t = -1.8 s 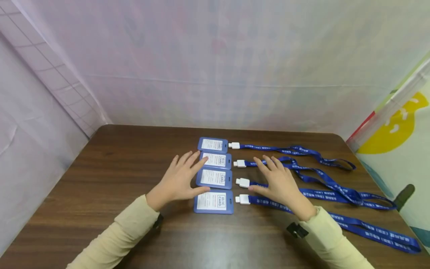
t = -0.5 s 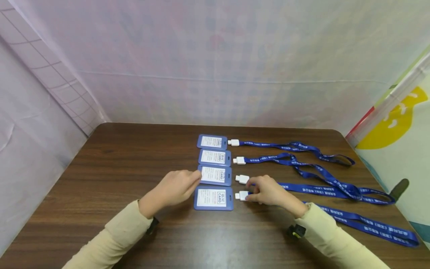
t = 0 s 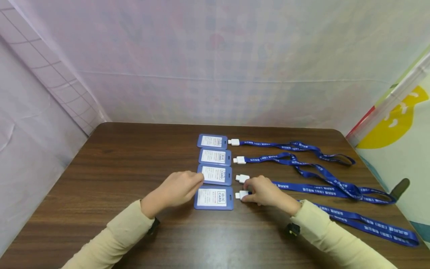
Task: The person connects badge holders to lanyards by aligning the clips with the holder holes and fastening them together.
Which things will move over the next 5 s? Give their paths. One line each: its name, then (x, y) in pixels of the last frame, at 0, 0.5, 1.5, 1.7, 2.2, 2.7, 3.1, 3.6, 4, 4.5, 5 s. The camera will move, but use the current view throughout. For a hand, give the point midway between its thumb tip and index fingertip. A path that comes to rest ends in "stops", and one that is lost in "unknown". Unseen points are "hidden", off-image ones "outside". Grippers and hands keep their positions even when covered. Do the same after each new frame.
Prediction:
left hand: (199, 184) (203, 192) (201, 202) (201, 202) (201, 202) (201, 202) (202, 202) (202, 201) (201, 202) (202, 191) (198, 188)
right hand: (241, 196) (242, 197) (241, 198) (240, 198) (239, 199) (237, 199) (237, 200) (235, 200) (237, 201) (242, 193) (246, 188)

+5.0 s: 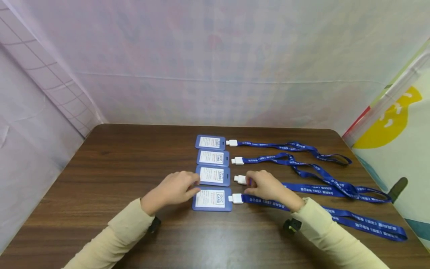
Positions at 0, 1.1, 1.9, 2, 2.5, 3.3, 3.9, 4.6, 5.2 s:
left hand: (197, 189) (195, 180) (197, 173) (198, 172) (204, 172) (201, 179) stops
right hand: (244, 188) (241, 182) (241, 182) (241, 182) (241, 182) (239, 181) (238, 179) (235, 179) (234, 178)

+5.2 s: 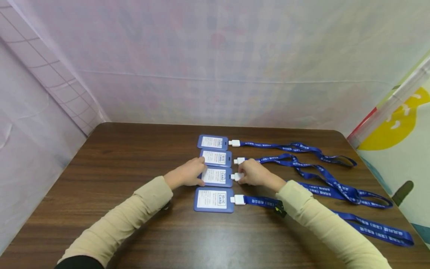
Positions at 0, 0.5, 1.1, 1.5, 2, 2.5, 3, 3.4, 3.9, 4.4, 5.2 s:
left hand: (204, 179) (204, 179) (204, 179) (204, 180) (203, 180) (204, 176) (202, 169) (198, 167) (191, 163) stops
right hand: (236, 179) (236, 179) (236, 179) (235, 179) (235, 179) (235, 179) (237, 176) (242, 175) (243, 171) (242, 166) (239, 162)

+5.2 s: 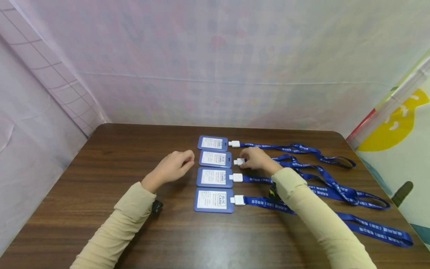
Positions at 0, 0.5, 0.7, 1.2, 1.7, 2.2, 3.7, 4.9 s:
left hand: (191, 163) (196, 160) (199, 158) (203, 154) (205, 160) (202, 163) stops

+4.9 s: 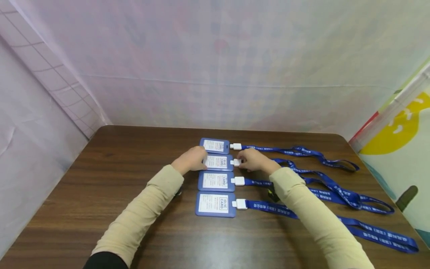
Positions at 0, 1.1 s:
left hand: (203, 165) (199, 153)
right hand: (236, 163) (241, 155)

